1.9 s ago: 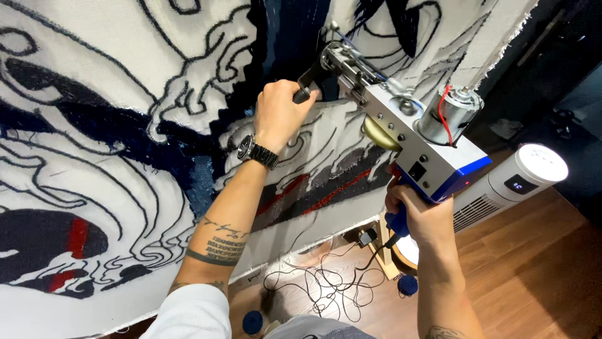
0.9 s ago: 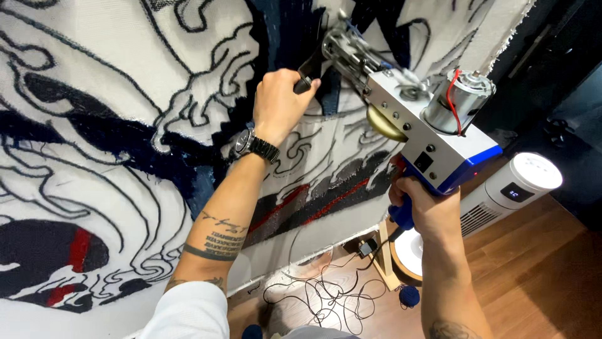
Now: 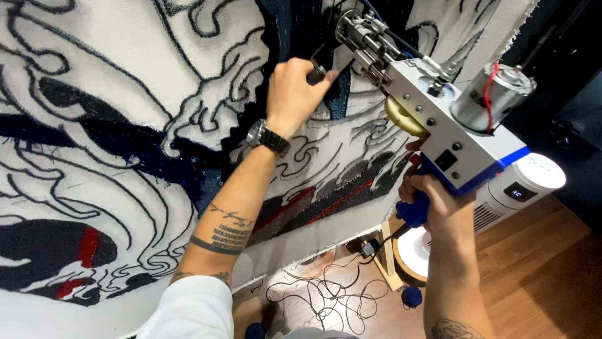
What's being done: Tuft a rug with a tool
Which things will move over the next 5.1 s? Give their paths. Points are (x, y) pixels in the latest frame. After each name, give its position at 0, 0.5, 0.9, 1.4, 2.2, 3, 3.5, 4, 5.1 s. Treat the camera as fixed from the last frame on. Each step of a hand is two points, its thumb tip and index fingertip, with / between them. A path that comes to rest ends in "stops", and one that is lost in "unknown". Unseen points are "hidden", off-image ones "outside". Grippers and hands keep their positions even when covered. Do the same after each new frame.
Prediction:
silver and blue tufting gun: (439, 122) (486, 151) (486, 190) (464, 197) (435, 176) (417, 165) (420, 158) (425, 147) (447, 124)
left hand: (339, 72)/(310, 91) (384, 123)/(380, 122) (392, 157)/(386, 159) (383, 173)/(375, 175) (367, 151)/(359, 154) (322, 124)/(306, 134) (327, 115)/(305, 126) (335, 105)/(309, 116) (349, 76)/(312, 81)
right hand: (414, 175)/(413, 153) (462, 213)/(448, 183) (469, 247)/(456, 218) (451, 250)/(443, 224) (418, 224)/(417, 206) (394, 210)/(390, 195) (396, 206)/(392, 196) (397, 196)/(396, 184) (420, 180)/(417, 162)

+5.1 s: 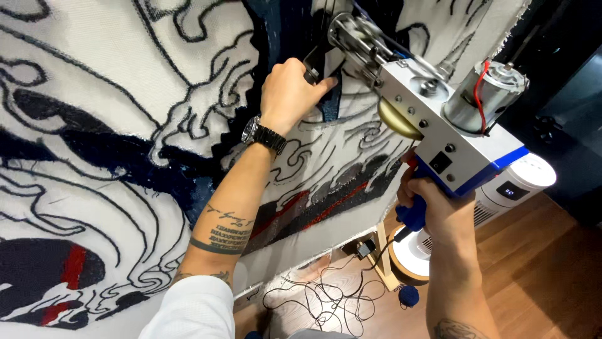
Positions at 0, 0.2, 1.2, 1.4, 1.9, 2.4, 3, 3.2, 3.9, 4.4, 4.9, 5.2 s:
silver and blue tufting gun: (435, 125) (435, 125) (467, 186) (458, 183) (448, 174) (415, 157) (413, 154) (415, 151) (421, 136) (426, 123) (452, 127) (494, 154)
left hand: (335, 81)/(298, 87) (340, 84)/(300, 90) (380, 169)/(375, 171) (374, 171)/(370, 173) (371, 168)/(372, 164) (316, 129)/(300, 144) (311, 114)/(293, 132) (309, 111)/(292, 129) (310, 92)/(294, 111) (318, 74)/(294, 93) (351, 105)/(354, 100) (390, 123)/(396, 129)
right hand: (412, 182)/(408, 164) (414, 184)/(406, 159) (456, 244)/(450, 219) (450, 242)/(440, 213) (441, 232)/(435, 210) (400, 205)/(397, 201) (398, 205)/(391, 193) (396, 202)/(390, 191) (401, 188)/(394, 173) (406, 180)/(406, 160) (433, 190)/(426, 158) (479, 219)/(469, 193)

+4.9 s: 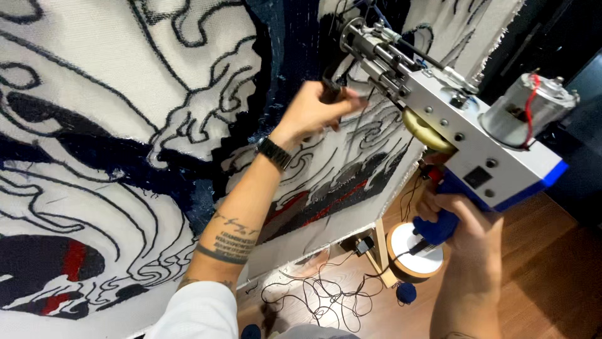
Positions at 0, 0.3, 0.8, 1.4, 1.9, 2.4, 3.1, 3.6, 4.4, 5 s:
silver and blue tufting gun: (457, 132) (499, 160) (516, 190) (466, 182) (450, 177) (404, 174) (400, 163) (407, 156) (414, 141) (424, 128)
left hand: (355, 104)/(359, 99) (394, 125)/(399, 131) (411, 159)/(383, 170) (379, 162)/(369, 154) (368, 158)/(361, 145) (321, 132)/(309, 144) (304, 109)/(290, 116) (305, 99)/(291, 108) (309, 77)/(294, 84) (312, 59)/(296, 66)
right hand: (434, 196)/(428, 162) (479, 226)/(471, 199) (503, 251)/(495, 229) (458, 241)/(455, 229) (440, 231)/(439, 225) (406, 214)/(413, 211) (389, 215)/(391, 220) (393, 211)/(389, 198) (398, 199)/(394, 175) (406, 188)/(405, 161)

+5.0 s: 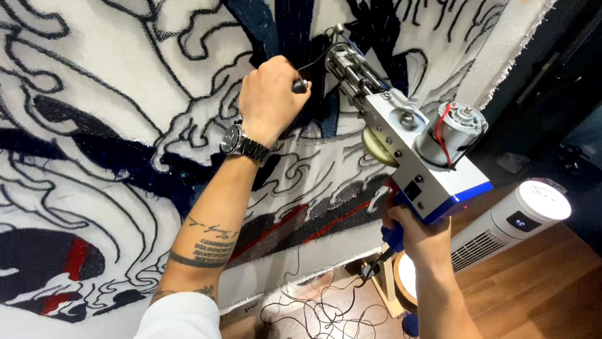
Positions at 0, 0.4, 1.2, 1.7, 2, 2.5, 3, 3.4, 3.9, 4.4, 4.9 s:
silver and blue tufting gun: (412, 151) (416, 153) (489, 217) (494, 243) (499, 245) (482, 227) (466, 216) (460, 214) (456, 219) (444, 219) (437, 217)
left hand: (309, 83)/(295, 89) (320, 83)/(300, 95) (386, 191)/(401, 182) (398, 215)/(397, 213) (395, 214)/(394, 211) (384, 196)/(386, 198) (369, 195)/(372, 200) (351, 174)/(335, 186) (344, 171)/(330, 178) (337, 171)/(323, 178) (331, 171)/(317, 179)
right hand: (392, 208)/(392, 181) (397, 208)/(398, 195) (480, 282)/(468, 256) (475, 294)/(472, 271) (489, 299)/(471, 270) (478, 287)/(456, 253) (465, 276)/(456, 250) (457, 267)/(451, 244) (447, 277)/(437, 245) (435, 275)/(426, 244) (427, 270)/(419, 239)

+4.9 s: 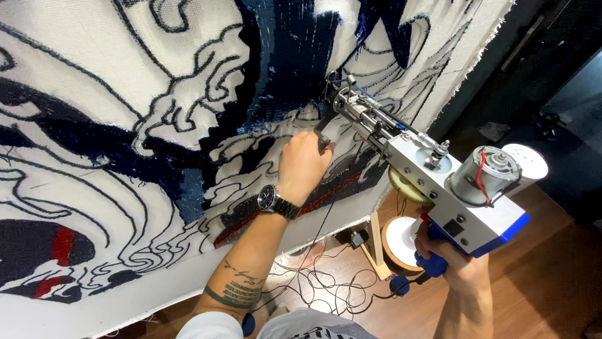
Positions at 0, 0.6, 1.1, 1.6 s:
silver and blue tufting gun: (437, 189) (422, 178) (401, 163) (401, 158)
left hand: (328, 146)/(314, 154) (322, 133)/(309, 145) (288, 116)/(285, 118) (286, 106)/(284, 104)
right hand: (428, 241)/(420, 212) (410, 232)/(410, 202) (385, 216)/(385, 210) (381, 206)/(378, 202)

